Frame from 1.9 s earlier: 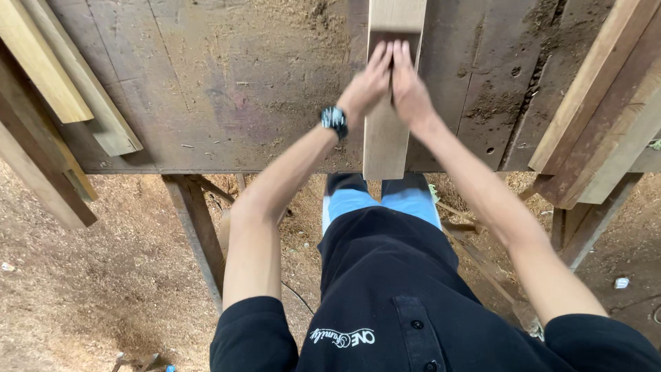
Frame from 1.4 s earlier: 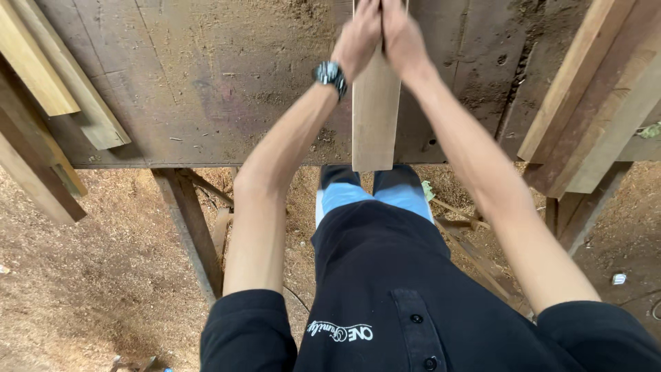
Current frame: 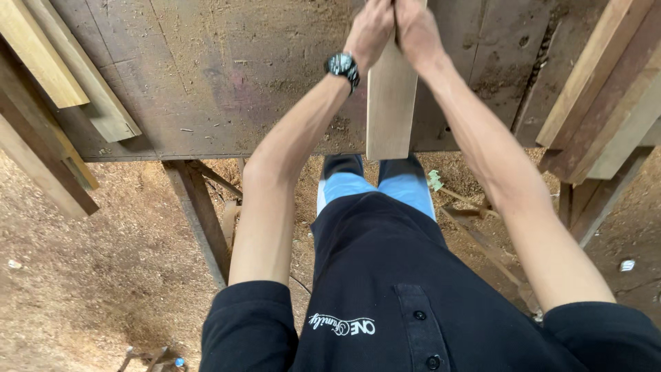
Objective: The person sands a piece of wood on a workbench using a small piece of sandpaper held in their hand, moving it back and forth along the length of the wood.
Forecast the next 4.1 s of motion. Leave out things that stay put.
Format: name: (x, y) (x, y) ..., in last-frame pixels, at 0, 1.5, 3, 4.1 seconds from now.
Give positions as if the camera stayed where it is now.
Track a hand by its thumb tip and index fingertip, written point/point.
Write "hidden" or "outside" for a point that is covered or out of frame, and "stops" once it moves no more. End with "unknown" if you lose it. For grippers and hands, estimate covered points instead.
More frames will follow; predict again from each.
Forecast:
pale wooden plank: (393, 72) (367, 33) (416, 12) (410, 11)
small brown sandpaper sheet: hidden (281, 172) (290, 208) (424, 88)

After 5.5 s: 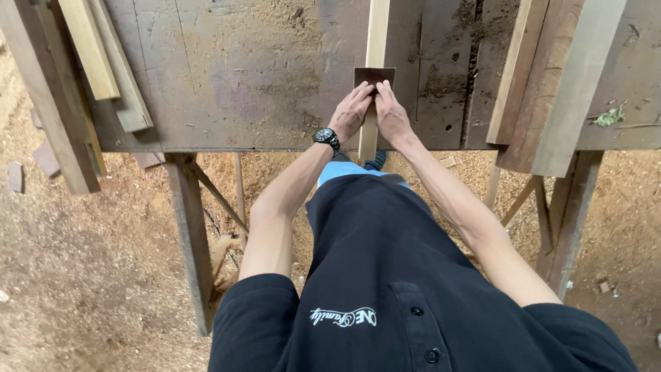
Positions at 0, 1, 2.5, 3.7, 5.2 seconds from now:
small brown sandpaper sheet: (374, 83) outside outside outside outside
left hand: (364, 105)/(371, 96) outside outside outside outside
right hand: (381, 104)/(378, 93) outside outside outside outside

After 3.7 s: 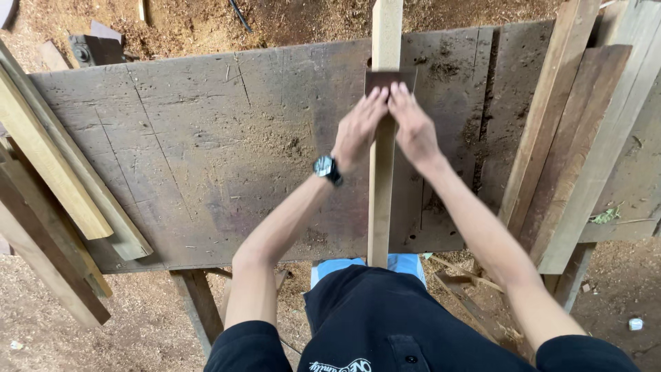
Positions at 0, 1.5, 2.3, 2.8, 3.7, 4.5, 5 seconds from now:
small brown sandpaper sheet: (390, 87) outside outside (368, 1) (367, 7) outside outside
left hand: (368, 115)/(385, 99) outside outside outside/(367, 3) (362, 11)/(369, 1) (362, 6)/outside (367, 7)/outside
right hand: (406, 107)/(390, 95) outside (371, 76)/(398, 50) (376, 73)/(400, 49) stops

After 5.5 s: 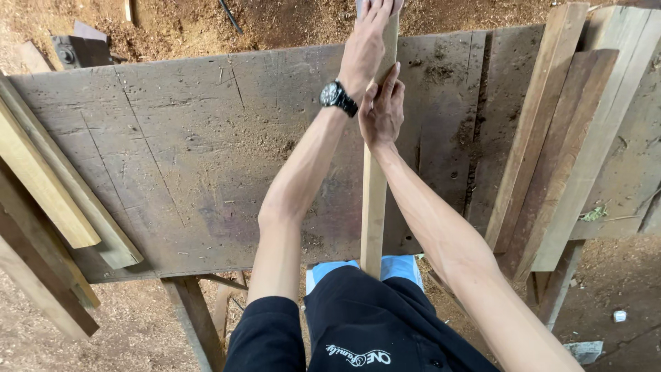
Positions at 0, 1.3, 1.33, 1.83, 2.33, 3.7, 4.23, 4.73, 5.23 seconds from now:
small brown sandpaper sheet: (378, 6) outside outside outside (388, 2) outside outside outside (380, 20)
left hand: (365, 26)/outside (376, 10)/outside (377, 7)/outside (384, 13)/outside (391, 17)/outside (390, 19)/outside (389, 16)/outside (367, 36)/outside (361, 57)/(385, 18)
right hand: (375, 86)/(400, 65) (375, 85)/(402, 61) (375, 85)/(401, 61) (376, 85)/(402, 61) (377, 85)/(402, 61) (379, 83)/(404, 58) (377, 88)/(402, 63) (371, 122)/(402, 100) (360, 126)/(399, 101)

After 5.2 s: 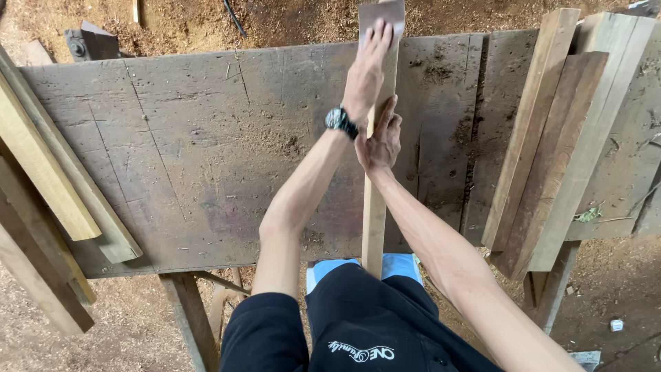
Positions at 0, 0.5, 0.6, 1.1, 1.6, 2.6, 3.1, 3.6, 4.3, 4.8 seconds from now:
small brown sandpaper sheet: (381, 25) (380, 45) (379, 41) (381, 40) (377, 27) (377, 24) (380, 29) (371, 86) (369, 118) (376, 67)
left hand: (363, 59)/(385, 23) (370, 70)/(386, 41) (369, 64)/(386, 36) (378, 69)/(387, 37) (371, 54)/(382, 24) (374, 54)/(385, 21) (380, 56)/(388, 25) (367, 116)/(376, 85) (368, 136)/(376, 115) (359, 98)/(381, 70)
right hand: (362, 123)/(398, 99) (350, 124)/(400, 99) (351, 124)/(399, 99) (353, 125)/(398, 99) (359, 122)/(397, 98) (356, 127)/(400, 98) (370, 119)/(400, 98) (395, 122)/(388, 117) (396, 125)/(387, 125) (398, 125)/(387, 124)

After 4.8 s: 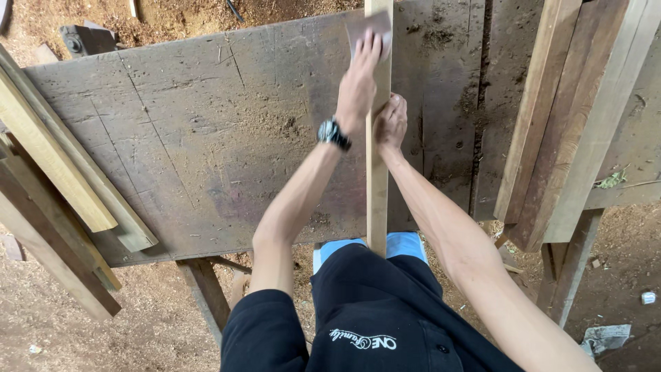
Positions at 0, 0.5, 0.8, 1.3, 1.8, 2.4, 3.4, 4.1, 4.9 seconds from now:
small brown sandpaper sheet: (370, 36) (363, 10) (370, 51) (363, 33) (371, 81) (368, 85) (367, 80) (376, 78) (372, 63)
left hand: (355, 72)/(376, 38) (354, 34)/outside (355, 86)/(374, 57) (356, 57)/(363, 29) (362, 104)/(378, 79) (359, 109)/(375, 83) (367, 88)/(364, 79) (394, 85)/(362, 68) (376, 67)/(359, 62)

